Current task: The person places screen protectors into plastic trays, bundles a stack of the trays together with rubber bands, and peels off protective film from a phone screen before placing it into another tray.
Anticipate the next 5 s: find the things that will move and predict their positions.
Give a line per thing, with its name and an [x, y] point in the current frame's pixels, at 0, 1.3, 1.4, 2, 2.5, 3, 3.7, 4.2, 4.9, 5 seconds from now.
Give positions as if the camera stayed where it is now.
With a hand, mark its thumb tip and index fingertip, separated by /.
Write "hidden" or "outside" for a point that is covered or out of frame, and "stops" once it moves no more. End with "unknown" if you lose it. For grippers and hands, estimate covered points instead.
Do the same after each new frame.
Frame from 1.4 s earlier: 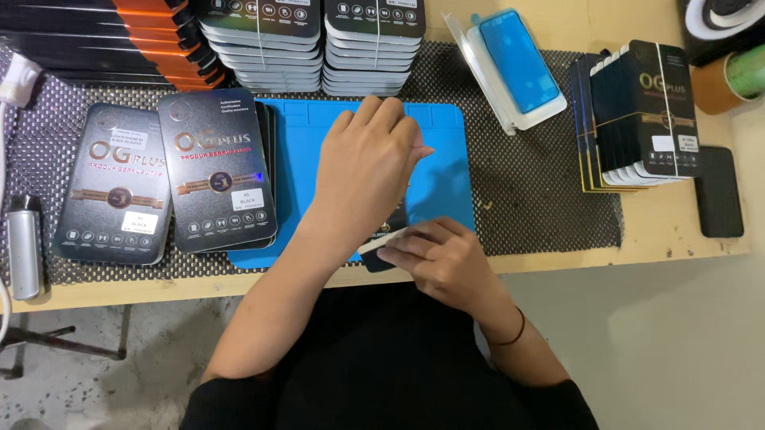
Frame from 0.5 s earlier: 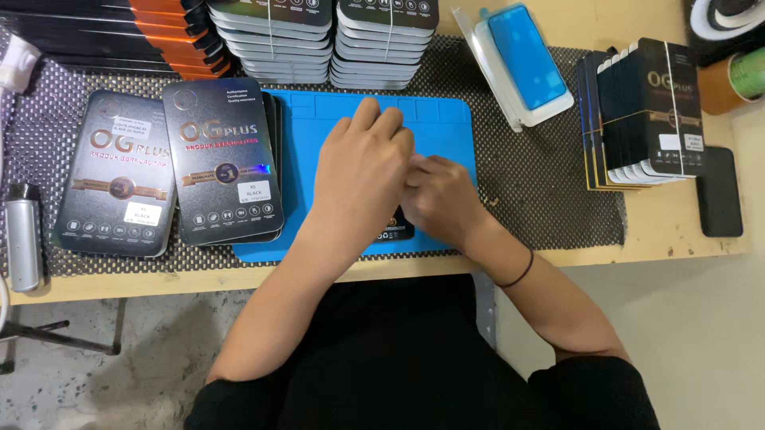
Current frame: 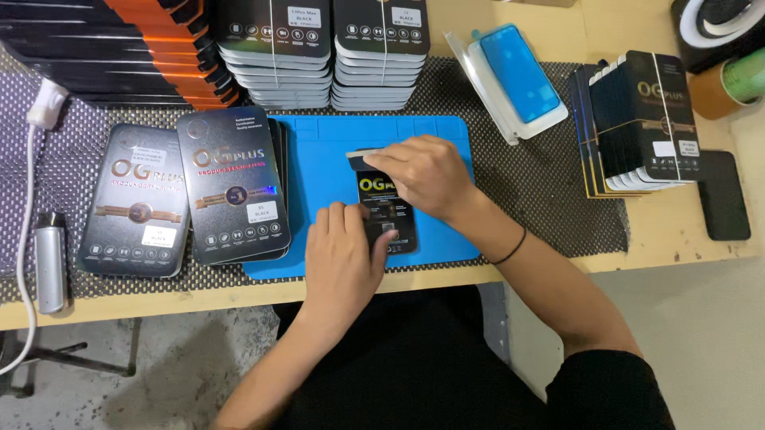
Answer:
black phone screen assembly: [385, 203] [363, 189] [367, 179] [388, 213] [392, 216] [417, 235] [421, 234] [419, 234] [405, 238] [404, 238]
black squeegee with pale edge: [365, 158] [456, 146] [467, 143] [468, 160] stops
left hand: [394, 236]/[364, 219] [346, 212]/[345, 200] [342, 210]/[351, 197] [381, 221]/[388, 221] [367, 212]/[381, 232] [379, 228]/[389, 256] [378, 224]/[392, 231] [343, 229]/[382, 225] [391, 230]/[379, 235] [390, 228]/[377, 235]
right hand: [383, 161]/[372, 164] [432, 151]/[430, 122] [429, 177]/[423, 145] [403, 244]/[410, 249] [409, 240]/[413, 246] [402, 228]/[408, 210] [407, 225]/[418, 209] [410, 226]/[416, 207] [416, 239]/[412, 186] [415, 239]/[411, 187]

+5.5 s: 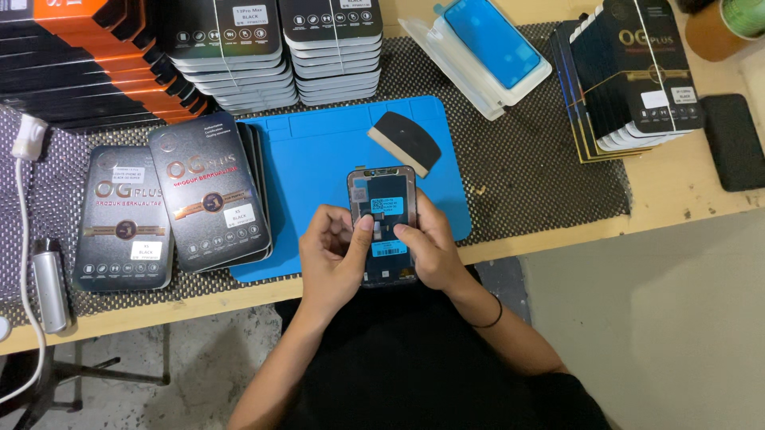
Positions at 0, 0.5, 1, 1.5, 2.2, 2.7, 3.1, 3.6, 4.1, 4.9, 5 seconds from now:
black phone screen assembly: [384, 226] [382, 220] [346, 209] [320, 206] [431, 275] [500, 228] [453, 168] [412, 135] [470, 111] [475, 154] [477, 148]
white hinged plastic tray: [476, 63] [476, 63] [476, 63] [449, 144] [429, 171] [428, 172] [435, 176] [428, 184] [423, 176] [390, 171] [389, 171]
blue translucent film: [491, 42] [491, 42] [491, 42] [483, 124] [470, 157] [484, 165] [484, 165] [484, 165] [484, 165] [430, 197] [430, 198]
left hand: [368, 217]/[358, 228] [371, 223]/[355, 216] [332, 216]/[317, 208] [307, 219]/[292, 212] [402, 238]/[415, 238] [358, 232]/[366, 229] [373, 224]/[353, 180] [361, 234]/[349, 197] [358, 222]/[347, 205] [424, 244]/[410, 237] [417, 235]/[407, 239]
right hand: [392, 226]/[377, 176] [390, 216]/[374, 188] [488, 128]/[499, 99] [427, 223]/[426, 211] [419, 251]/[409, 210] [514, 199]/[506, 204] [483, 149]/[491, 134] [418, 113]/[410, 109] [484, 90]/[475, 78] [476, 126]/[466, 123] [481, 120]/[469, 117]

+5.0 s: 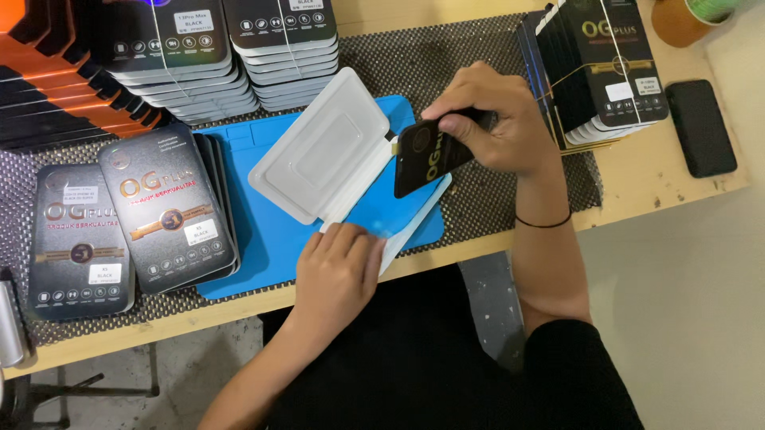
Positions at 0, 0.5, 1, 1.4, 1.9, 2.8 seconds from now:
black phone screen assembly: [438, 150] [390, 210] [380, 218] [379, 217] [376, 219] [377, 225]
blue translucent film: [388, 207] [312, 150] [345, 165] [342, 162] [342, 169] [346, 172]
left hand: [385, 241]/[376, 245] [272, 211]/[280, 222] [302, 207]/[305, 214] stops
right hand: [439, 122]/[428, 119] [371, 191]/[369, 192] [354, 205]/[352, 210] [362, 220]/[353, 205] [368, 222]/[353, 203] [368, 224]/[357, 208]

